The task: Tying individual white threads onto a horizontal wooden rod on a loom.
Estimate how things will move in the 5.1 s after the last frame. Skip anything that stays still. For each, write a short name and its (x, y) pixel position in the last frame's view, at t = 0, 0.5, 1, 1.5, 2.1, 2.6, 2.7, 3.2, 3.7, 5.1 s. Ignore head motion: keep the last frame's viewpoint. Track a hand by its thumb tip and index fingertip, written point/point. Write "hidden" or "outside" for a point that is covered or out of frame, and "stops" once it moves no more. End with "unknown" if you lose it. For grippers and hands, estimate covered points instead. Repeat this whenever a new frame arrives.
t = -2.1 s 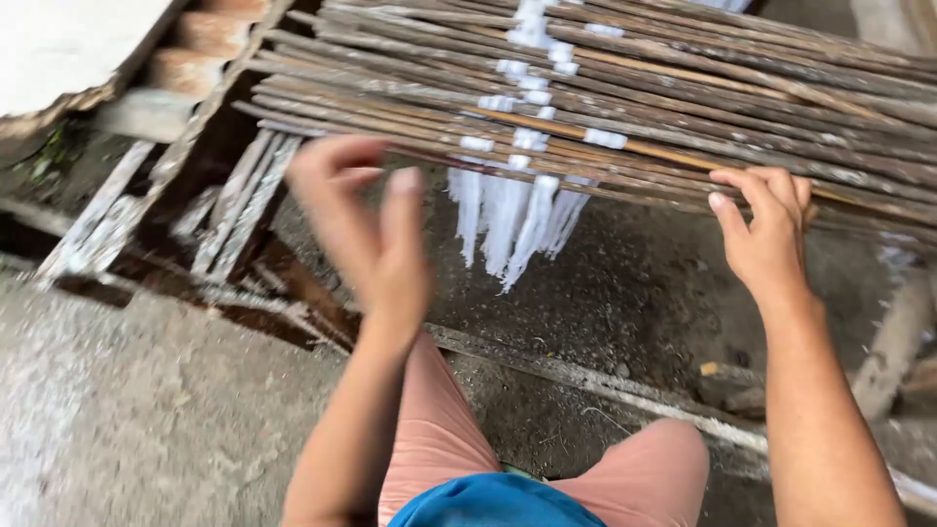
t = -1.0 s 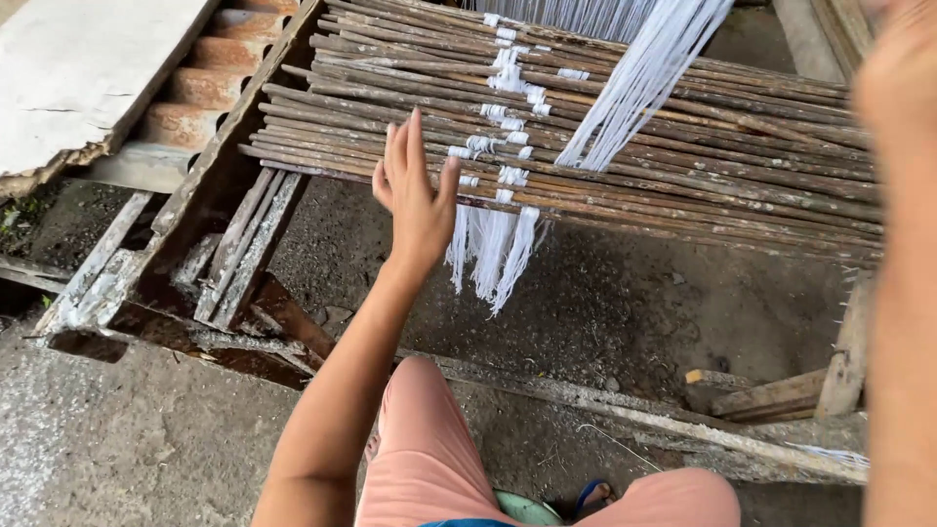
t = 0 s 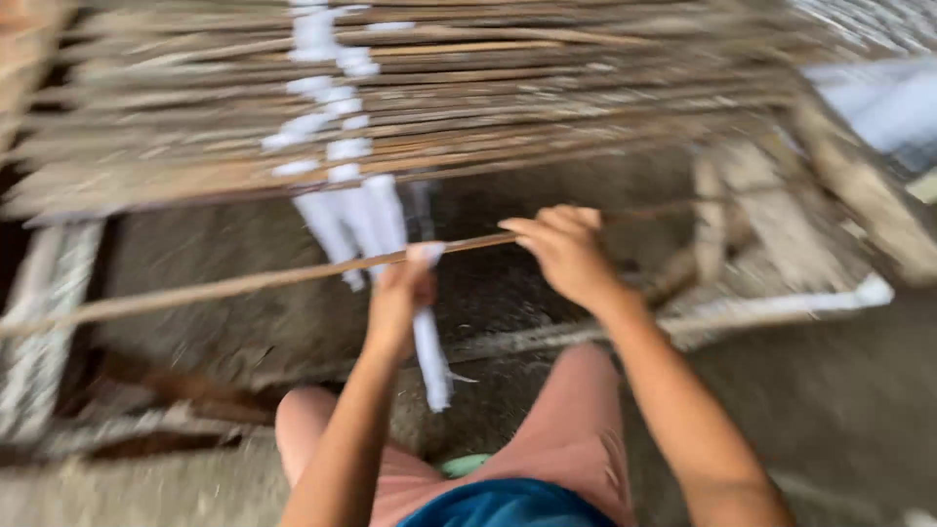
long brown wooden rod: (410, 255) (455, 257) (423, 235) (448, 240) stops
bundle of white threads: (427, 322) (427, 309) (427, 283) (429, 253) (426, 252) (413, 275) (401, 280) (403, 276) (404, 270) (415, 265)
left hand: (427, 261)/(435, 276) (409, 258)/(428, 272) (416, 242)/(425, 253) (436, 257)/(435, 254) (430, 255)/(432, 255) (396, 253)/(395, 248) (399, 256)/(398, 253) (405, 253)/(405, 257) (402, 256)/(402, 258) (406, 252)/(411, 250)
right hand: (524, 239)/(510, 228) (526, 239)/(512, 227) (524, 223)/(516, 207) (453, 249)/(447, 243) (450, 247)/(447, 237) (475, 227)/(470, 219) (495, 226)/(485, 218) (585, 210)/(568, 225) (643, 200)/(625, 214) (496, 315)/(504, 312)

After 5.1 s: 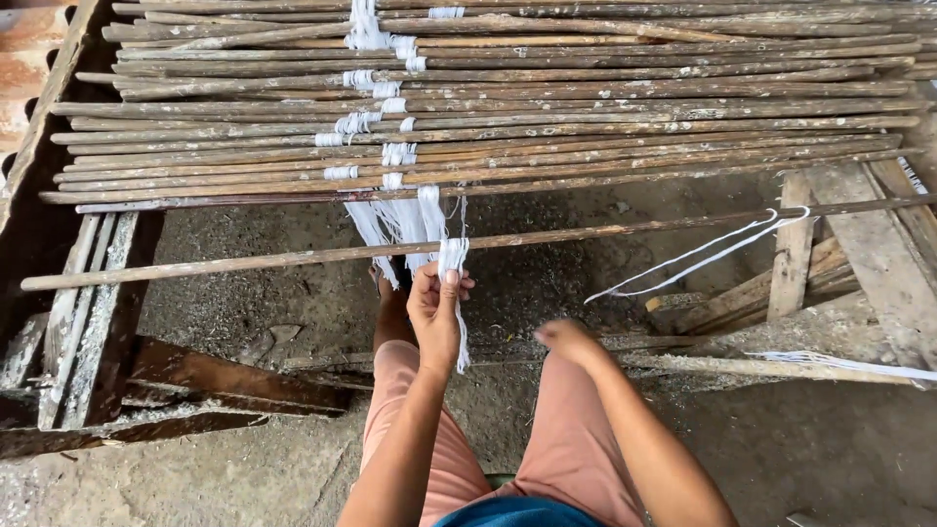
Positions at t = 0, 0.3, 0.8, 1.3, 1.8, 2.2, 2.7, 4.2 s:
bundle of white threads: (457, 285) (454, 286) (450, 271) (445, 286) (442, 279) (450, 291) (443, 270) (439, 277)
right hand: (533, 332)/(541, 328) (470, 270)/(471, 255) (458, 266)/(461, 259) (573, 248)/(562, 249) (706, 229)/(663, 246) (560, 297)/(558, 304) (454, 270)/(455, 257) (464, 254)/(466, 253)

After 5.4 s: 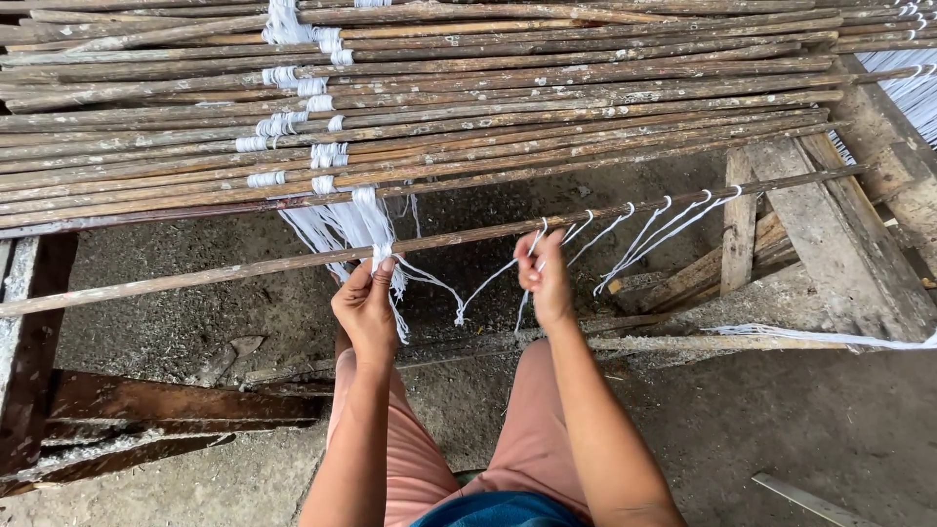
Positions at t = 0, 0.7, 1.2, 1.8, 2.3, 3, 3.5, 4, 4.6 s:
bundle of white threads: (388, 278) (389, 282) (379, 276) (353, 278) (340, 282) (343, 292) (360, 288) (345, 279) (312, 287)
left hand: (391, 259)/(392, 254) (390, 258)/(395, 263) (374, 268)/(378, 265) (384, 270)/(375, 260) (372, 271)/(362, 260) (328, 271)/(353, 266) (340, 272)/(345, 271) (342, 276)/(344, 272) (313, 272)/(317, 264)
right hand: (556, 237)/(515, 258) (483, 341)/(506, 343) (392, 261)/(389, 252) (410, 250)/(407, 257) (408, 257)/(397, 244) (499, 227)/(463, 251) (443, 322)/(450, 326) (354, 276)/(353, 262) (349, 261)/(336, 266)

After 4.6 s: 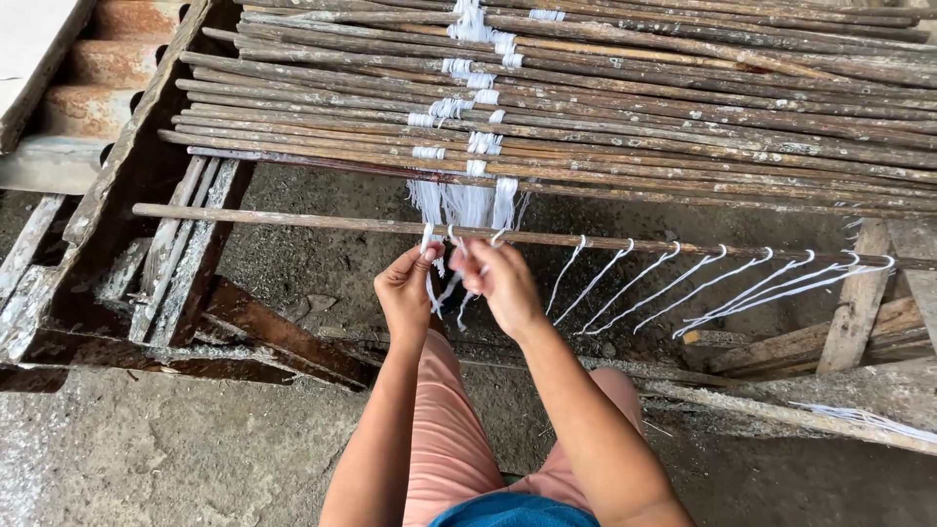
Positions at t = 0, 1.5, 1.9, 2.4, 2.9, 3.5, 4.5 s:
bundle of white threads: (430, 261) (429, 258) (420, 251) (420, 261) (413, 259) (391, 267) (387, 276)
left hand: (433, 247)/(437, 241) (410, 253)/(421, 250) (370, 243)/(385, 238) (422, 267)/(411, 261) (411, 264)/(416, 272) (385, 253)/(396, 255) (356, 236)/(361, 229)
right hand: (471, 245)/(457, 247) (432, 248)/(428, 241) (439, 239)/(437, 237) (442, 232)/(447, 240) (421, 253)/(424, 250) (436, 250)/(434, 243) (416, 244)/(403, 245)

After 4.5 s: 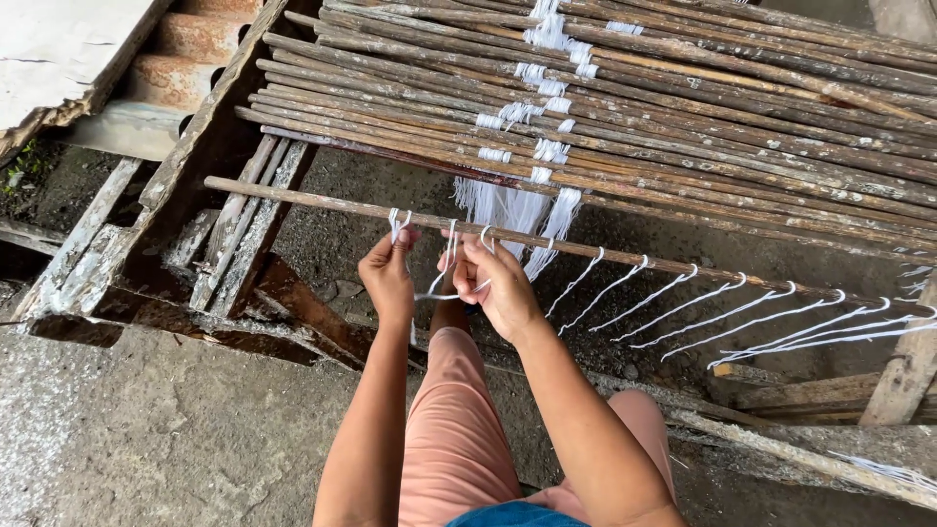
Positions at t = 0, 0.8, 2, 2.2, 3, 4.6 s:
bundle of white threads: (432, 271) (441, 288) (443, 258) (442, 259) (444, 273) (575, 286)
left hand: (405, 228)/(410, 222) (413, 233)/(419, 227) (400, 231)/(406, 234) (398, 231)/(404, 235) (394, 234)/(393, 241) (331, 159)/(327, 79)
right hand: (466, 242)/(452, 242) (476, 267)/(451, 292) (456, 260)/(439, 261) (459, 263)/(443, 266) (459, 350)/(470, 359) outside

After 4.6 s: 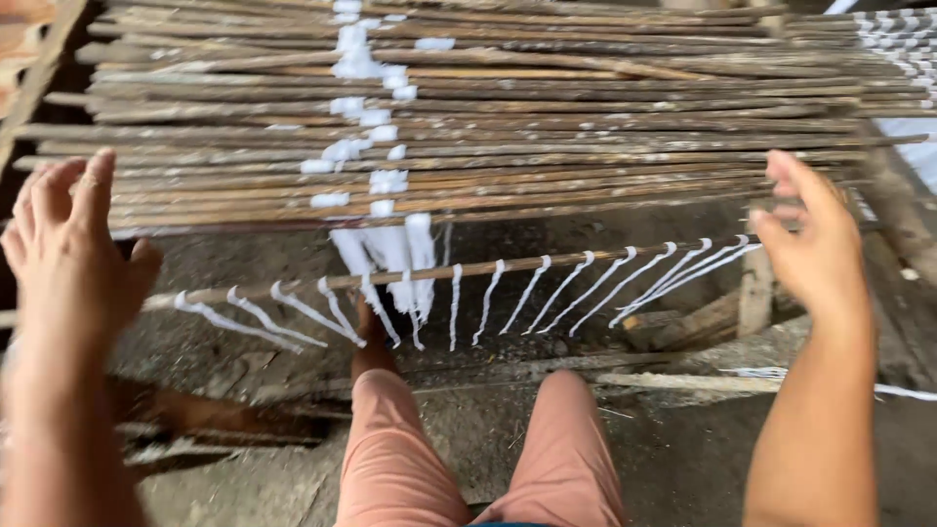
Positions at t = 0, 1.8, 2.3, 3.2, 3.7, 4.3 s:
long brown wooden rod: (447, 271) (473, 264) (456, 209) (455, 191) stops
bundle of white threads: (455, 300) (493, 292) (451, 258) (494, 253) stops
long light-brown wooden rod: (468, 203) (468, 203) (468, 203) (484, 138) (499, 71) (469, 235)
bundle of white threads: (389, 242) (389, 242) (389, 242) (408, 275) (428, 312) (402, 303)
left hand: (144, 247)/(104, 166) (126, 296)/(125, 262) (133, 245)/(122, 215) (261, 228)/(240, 185) (365, 79)/outside (399, 236)/(425, 236)
right hand: (752, 214)/(761, 167) (811, 235)/(795, 212) (789, 174)/(787, 150) unknown

